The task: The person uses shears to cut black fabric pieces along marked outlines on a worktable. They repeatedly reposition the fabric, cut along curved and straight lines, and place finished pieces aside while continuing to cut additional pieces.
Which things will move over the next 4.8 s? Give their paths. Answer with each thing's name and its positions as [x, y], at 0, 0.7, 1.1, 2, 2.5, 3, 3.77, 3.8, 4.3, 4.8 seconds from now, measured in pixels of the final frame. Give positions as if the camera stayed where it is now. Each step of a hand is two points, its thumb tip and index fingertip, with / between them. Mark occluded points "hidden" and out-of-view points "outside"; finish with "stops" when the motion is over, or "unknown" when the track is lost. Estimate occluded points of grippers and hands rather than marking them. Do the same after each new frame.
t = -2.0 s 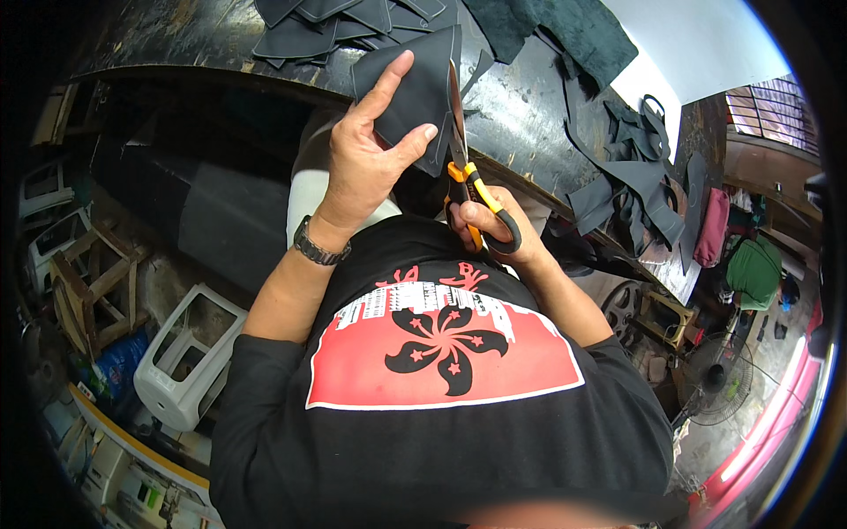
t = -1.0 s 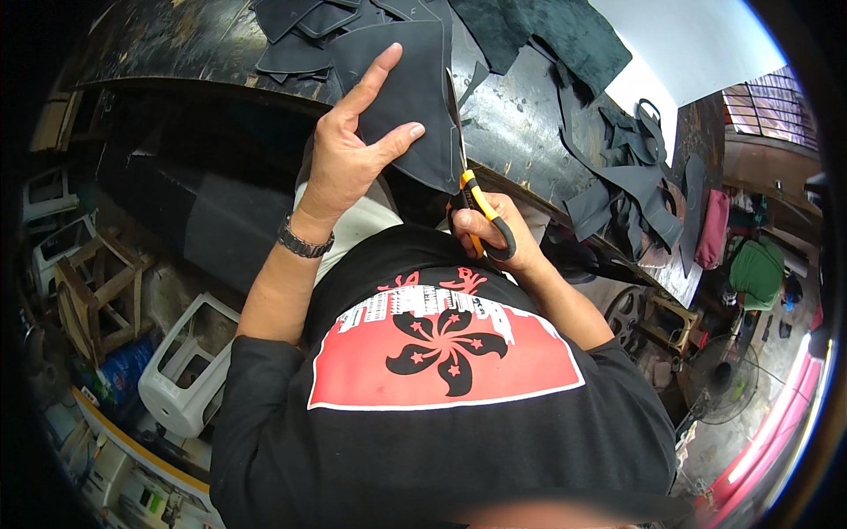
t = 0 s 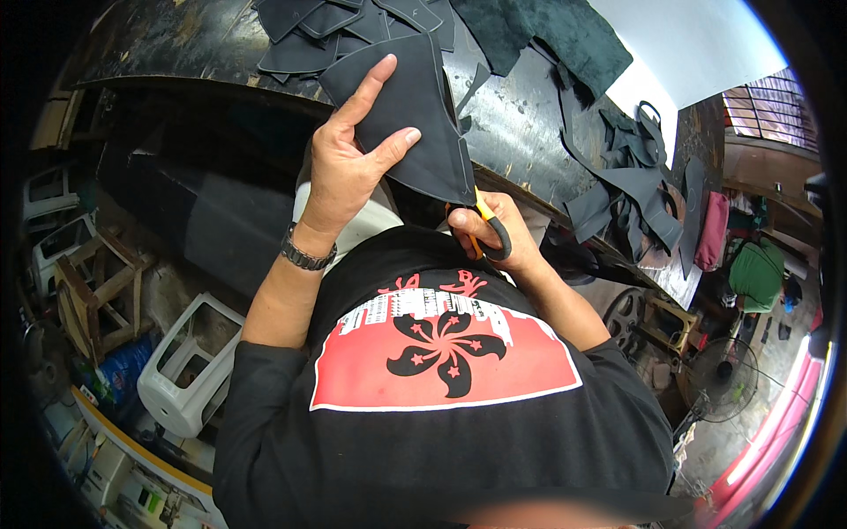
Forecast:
yellow and black shears: [476, 194] [484, 193] [486, 204] [484, 197] [566, 120] [608, 128] [596, 126] [594, 126] [601, 128] [592, 128]
black tapered fabric piece: [410, 108] [413, 120] [412, 121] [420, 141] outside outside outside stops
large black marked fabric sheet: [551, 33] [551, 33] [551, 33] [551, 33] [551, 33] [551, 33] [551, 33] [551, 33] [551, 33] [636, 65]
left hand: [419, 134]/[396, 62] [427, 147]/[397, 72] [421, 148]/[390, 73] [427, 169]/[406, 92] outside [400, 29]/outside [508, 92]/[523, 51] [509, 75]/[523, 35] [555, 17]/[560, 22] [544, 36]/[544, 29]
right hand: [445, 213]/[452, 225] [449, 204]/[461, 216] [441, 220]/[453, 222] [448, 204]/[450, 215] [534, 143]/[524, 152] [579, 124]/[574, 128] [561, 125]/[554, 131] [560, 124]/[553, 130] [568, 126]/[561, 135] [560, 129]/[555, 140]

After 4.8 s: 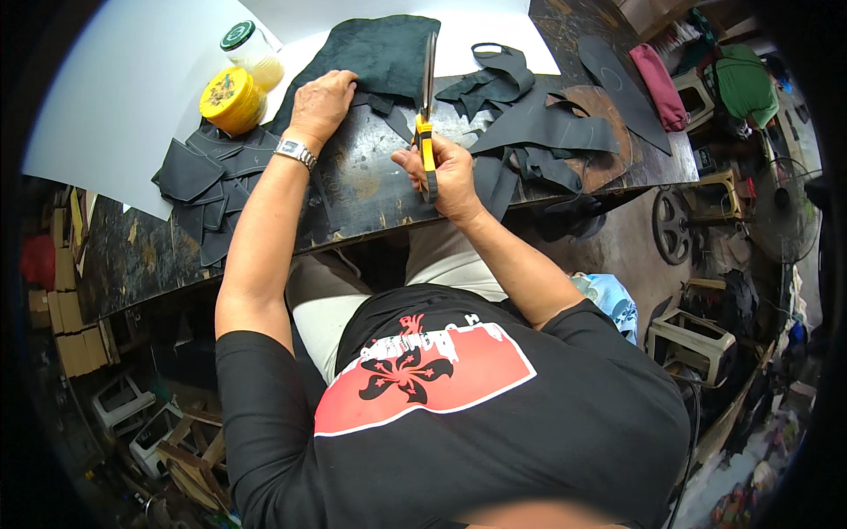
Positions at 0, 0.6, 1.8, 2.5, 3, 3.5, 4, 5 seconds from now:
yellow and black shears: [423, 126] [452, 123] [429, 119] [443, 129] [464, 115] [434, 144] [383, 185] [451, 236]
large black marked fabric sheet: [373, 60] [369, 104] [350, 171] [369, 143] [369, 135] [326, 162] [333, 164] [357, 184]
left hand: [353, 83]/[352, 76] [315, 107]/[329, 99] [309, 174]/[301, 129] [331, 101]/[315, 108] [363, 135]/[370, 128] [440, 261]/[454, 238] [288, 211]/[251, 187] [351, 259]/[328, 220]
right hand: [394, 157]/[407, 162] [418, 145]/[424, 151] [407, 154]/[421, 158] [416, 163]/[427, 161] [435, 139]/[439, 142] [415, 186]/[424, 186] [397, 191]/[403, 231] [461, 261]/[473, 280]

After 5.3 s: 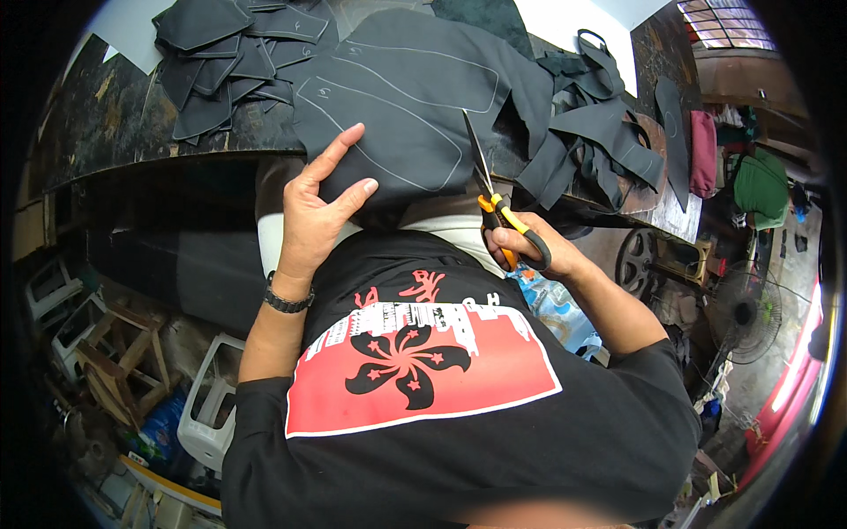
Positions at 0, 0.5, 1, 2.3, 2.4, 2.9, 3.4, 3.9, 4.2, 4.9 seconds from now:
yellow and black shears: [491, 200] [491, 218] [488, 219] [454, 209] [455, 209] [459, 210] [437, 193] [421, 179] [428, 179] [408, 163]
large black marked fabric sheet: [410, 100] [396, 102] [391, 105] [379, 128] [378, 128] [375, 124] [367, 127] [359, 127] [353, 130] [345, 130]
right hand: [488, 234]/[497, 248] [489, 252]/[505, 266] [488, 252]/[506, 269] [467, 242]/[490, 265] [466, 242]/[490, 265] [462, 248]/[487, 260] [446, 226]/[480, 243] [436, 208]/[474, 230] [441, 214]/[475, 222] [423, 194]/[465, 203]

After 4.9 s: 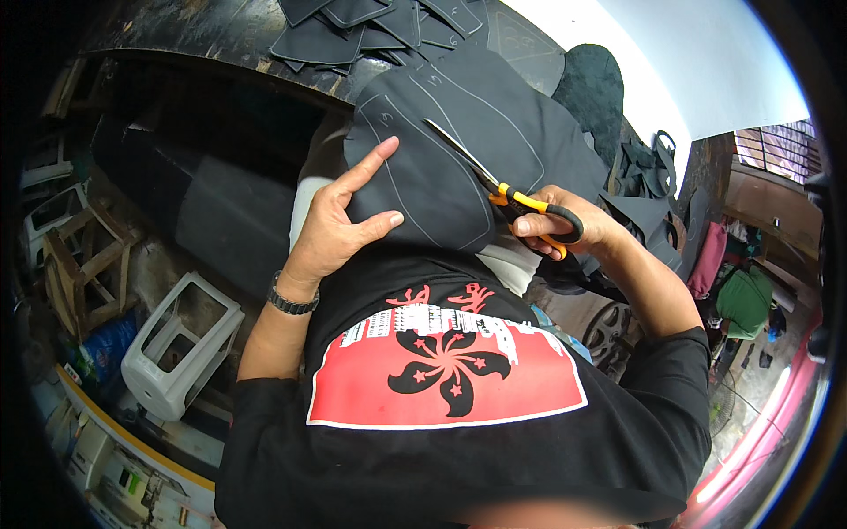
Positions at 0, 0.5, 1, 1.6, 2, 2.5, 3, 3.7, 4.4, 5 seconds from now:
yellow and black shears: [500, 190] [485, 173] [483, 175] [462, 166] [452, 159] [453, 164] [448, 147] [565, 111] [521, 118] [533, 94]
large black marked fabric sheet: [461, 135] [460, 132] [458, 134] [450, 134] [459, 124] [462, 119] [482, 116] [485, 125] [593, 106] [593, 106]
black fabric piece with white outline: hidden hidden hidden hidden hidden hidden [402, 173] [428, 187] [421, 211] [378, 151]
left hand: [399, 222]/[394, 147] [396, 223]/[392, 146] [393, 216]/[383, 144] [390, 212]/[370, 125] [396, 215]/[379, 128] [398, 214]/[379, 126] [400, 213]/[384, 130] [394, 198]/[406, 170] [419, 189]/[439, 189] [442, 260]/[433, 161]
right hand: [510, 226]/[533, 245] [500, 204]/[524, 231] [491, 216]/[522, 231] [466, 204]/[507, 224] [451, 185]/[479, 222] [440, 195]/[478, 220] [439, 196]/[479, 214] [568, 141]/[579, 128] [494, 171]/[504, 151] [445, 161]/[461, 129]

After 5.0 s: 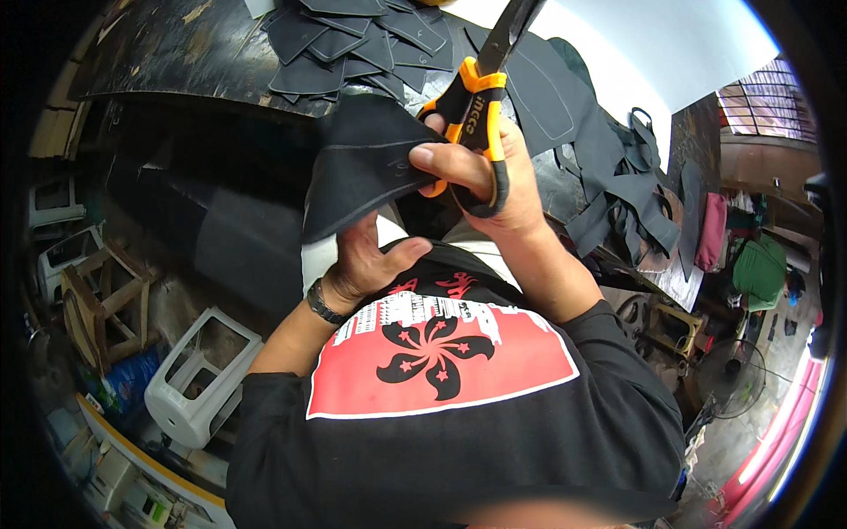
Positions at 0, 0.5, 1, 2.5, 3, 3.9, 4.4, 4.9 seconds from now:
yellow and black shears: [479, 86] [469, 152] [436, 180] [440, 178] [526, 154] [483, 223] stops
black fabric piece with white outline: [364, 156] [325, 131] [313, 137] [324, 145] [354, 94] [388, 114] stops
left hand: [434, 249]/[414, 161] [361, 123]/[371, 102] [386, 128]/[385, 114] [399, 140]/[400, 132] [447, 146]/[442, 127] [437, 173]/[430, 128] [443, 177]/[428, 115] [443, 179]/[426, 116]
right hand: [415, 152]/[428, 128] [450, 189]/[451, 202] [422, 226]/[434, 221] [424, 219]/[438, 227] [511, 177]/[495, 201] [487, 260]/[491, 264] [486, 259]/[488, 264] [478, 258]/[493, 266]

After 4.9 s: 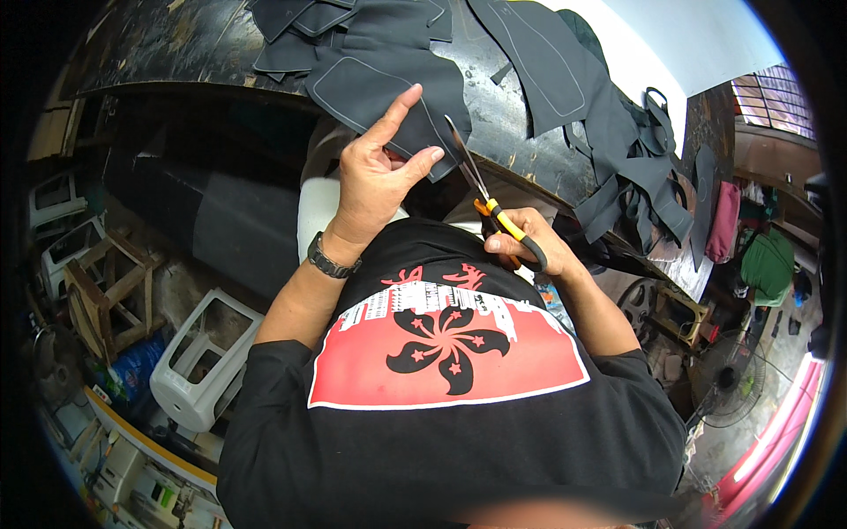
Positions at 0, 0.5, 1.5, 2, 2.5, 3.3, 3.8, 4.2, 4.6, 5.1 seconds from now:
yellow and black shears: [488, 205] [489, 209] [475, 199] [475, 189] [473, 192] [470, 193] [450, 184] [451, 188] [443, 176] [438, 178]
black fabric piece with white outline: [384, 95] [382, 94] [386, 97] [400, 99] [400, 103] [398, 120] [391, 121] [389, 121] [390, 138] [387, 138]
left hand: [442, 158]/[422, 90] [439, 155]/[420, 89] [437, 151]/[412, 88] [426, 142]/[393, 70] [427, 141]/[388, 72] [416, 148]/[390, 91] [407, 147]/[382, 91] [402, 146]/[375, 86] [405, 162]/[384, 96] [393, 143]/[385, 98]
right hand: [480, 242]/[496, 249] [480, 248]/[495, 255] [467, 237]/[485, 248] [471, 227]/[482, 238] [458, 233]/[478, 244] [459, 232]/[478, 249] [446, 211]/[458, 240] [439, 223]/[464, 241] [435, 210]/[453, 233] [435, 209]/[454, 237]

